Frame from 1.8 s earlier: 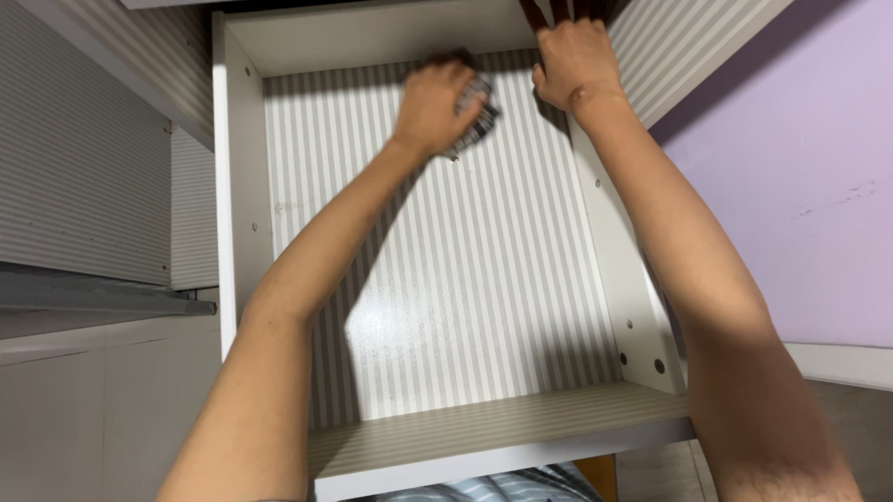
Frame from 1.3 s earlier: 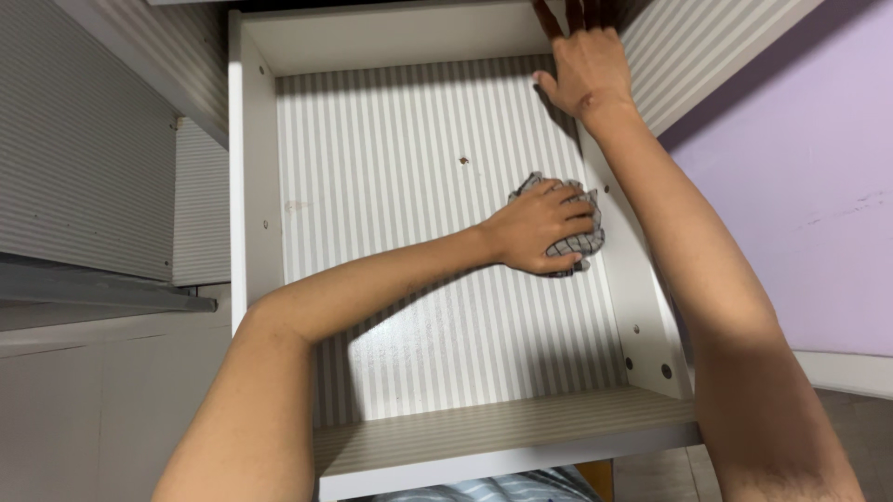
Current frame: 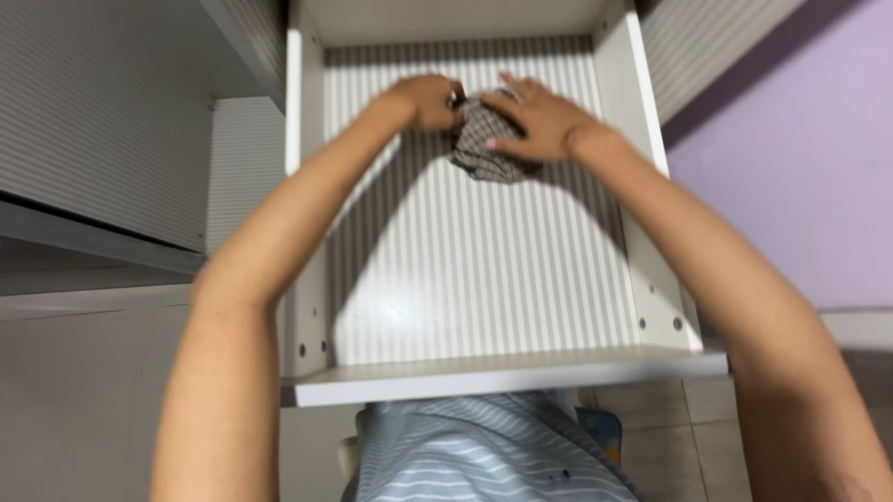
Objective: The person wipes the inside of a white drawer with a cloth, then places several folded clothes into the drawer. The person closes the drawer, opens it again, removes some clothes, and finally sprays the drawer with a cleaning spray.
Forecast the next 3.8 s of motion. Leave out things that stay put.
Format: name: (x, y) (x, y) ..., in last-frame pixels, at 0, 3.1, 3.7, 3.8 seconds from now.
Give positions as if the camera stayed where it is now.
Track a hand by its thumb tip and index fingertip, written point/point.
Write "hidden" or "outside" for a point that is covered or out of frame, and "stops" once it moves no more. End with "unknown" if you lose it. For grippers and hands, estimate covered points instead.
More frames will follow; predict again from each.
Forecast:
checked cleaning cloth: (488, 139) outside stops
left hand: (463, 122)/(459, 104) outside outside outside

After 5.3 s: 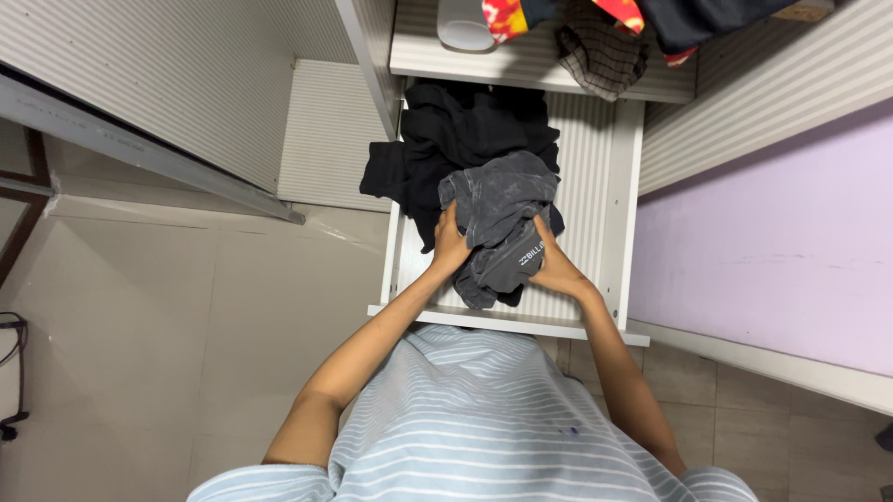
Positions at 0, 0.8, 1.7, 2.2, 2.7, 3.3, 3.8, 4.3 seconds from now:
dark gray Billabong garment: (500, 223) (596, 154) (568, 151) (572, 138) (572, 138) hidden hidden hidden
black sweatshirt: (453, 146) (467, 175) (480, 179) (509, 122) stops
black jersey with orange trim: (656, 17) (656, 17) (656, 17) (653, 10) (650, 3) (666, 141) (556, 218) (549, 242)
slate blue garment: hidden hidden hidden hidden hidden (796, 43) (659, 108) (659, 108)
light gray garment: hidden hidden hidden hidden hidden hidden (574, 103) (572, 134)
left hand: (487, 229)/(455, 197) (501, 171)/(491, 126) (499, 163)/(476, 111) unknown
right hand: (511, 276)/(536, 208) (607, 160)/(647, 131) (548, 174)/(572, 124) unknown

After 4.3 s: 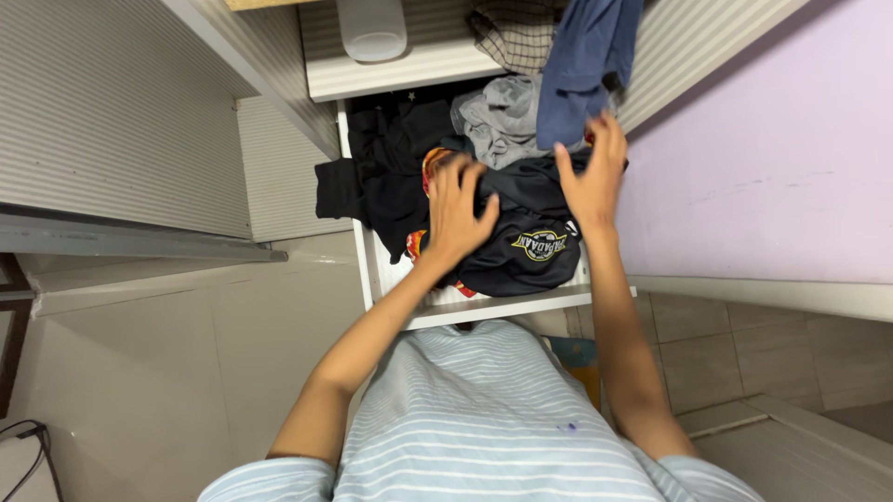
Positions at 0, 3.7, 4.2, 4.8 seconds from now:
black jersey with orange trim: (513, 230) (492, 221) stops
bundle of blue and gray-green shirts: hidden (486, 5) (457, 121) (435, 184)
left hand: (495, 198)/(481, 164) outside (444, 130)/(378, 56) (423, 202)/(406, 178)
right hand: (559, 148)/(590, 124) outside (488, 164)/(554, 55) (483, 189)/(483, 143)

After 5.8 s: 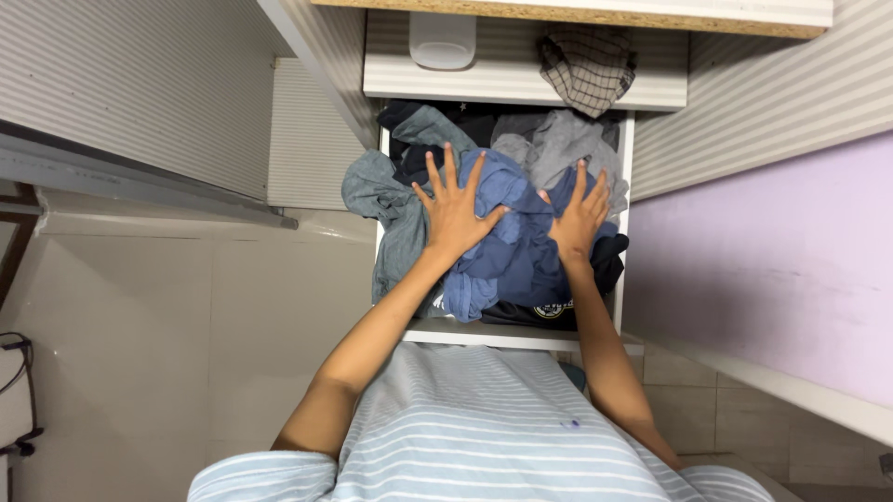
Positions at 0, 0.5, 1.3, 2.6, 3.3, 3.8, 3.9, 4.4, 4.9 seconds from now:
white drawer with striped lining: (502, 230) (499, 209) (499, 182) (508, 130) stops
white drawer: hidden hidden hidden (501, 164) (492, 147) (481, 174) (481, 184) (481, 236) (478, 258)
slate blue garment: (561, 237) (559, 199) (580, 146) hidden hidden hidden hidden hidden hidden
bundle of blue and gray-green shirts: (449, 216) (448, 190) (449, 163) (445, 109) hidden hidden hidden hidden hidden
left hand: (504, 212)/(480, 154) (495, 155)/(465, 109) (500, 179)/(485, 130) (503, 138)/(493, 109) (491, 139)/(476, 127) (451, 199)/(441, 171) (450, 202)/(440, 174) (459, 230)/(441, 203) (491, 249)/(462, 202)
right hand: (543, 191)/(588, 161) (538, 177)/(570, 135) (502, 179)/(527, 141) (536, 170)/(548, 152) (504, 195)/(514, 151) (490, 232)/(510, 203) (492, 238)/(510, 221) (489, 305)/(502, 311) (492, 351)/(501, 352)

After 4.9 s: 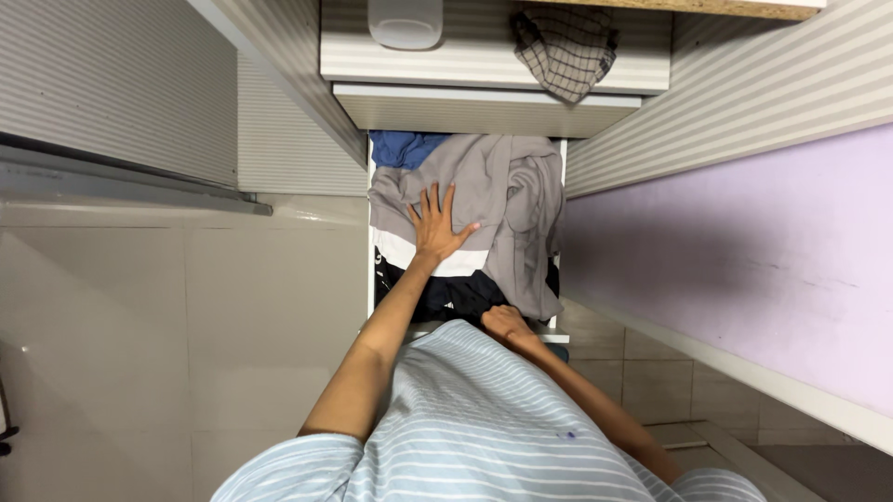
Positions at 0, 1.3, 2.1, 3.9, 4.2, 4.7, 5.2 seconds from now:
gray and white sweatshirt: (481, 216) (480, 214) (504, 157) (776, 117) (769, 96) (755, 58) (721, 41)
royal blue garment: (405, 148) (405, 148) hidden (566, 116) (566, 83) (565, 42) (565, 13)
left hand: (481, 227)/(451, 181) (481, 245)/(459, 193) (538, 196)/(486, 52) (620, 79)/outside unknown
right hand: (485, 328)/(494, 329) (479, 238)/(485, 200) (511, 178)/(545, 118) outside unknown

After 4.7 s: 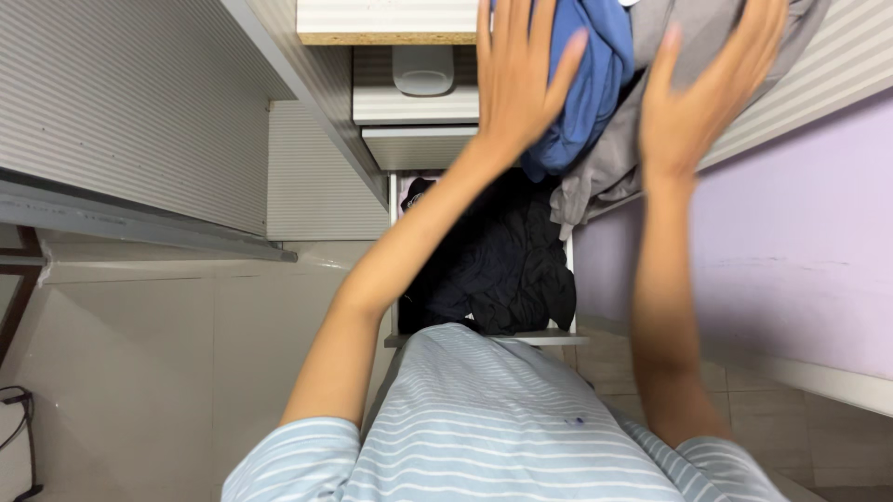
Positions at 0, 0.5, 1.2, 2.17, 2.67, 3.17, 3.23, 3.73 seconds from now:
gray and white sweatshirt: (684, 84) (685, 73) (692, 107) hidden hidden (643, 83) stops
royal blue garment: (556, 81) (556, 57) (557, 64) (481, 9) outside (447, 29) (447, 29) hidden
right hand: (665, 46)/(752, 2) (563, 132)/(621, 116) (595, 171)/(665, 156) unknown

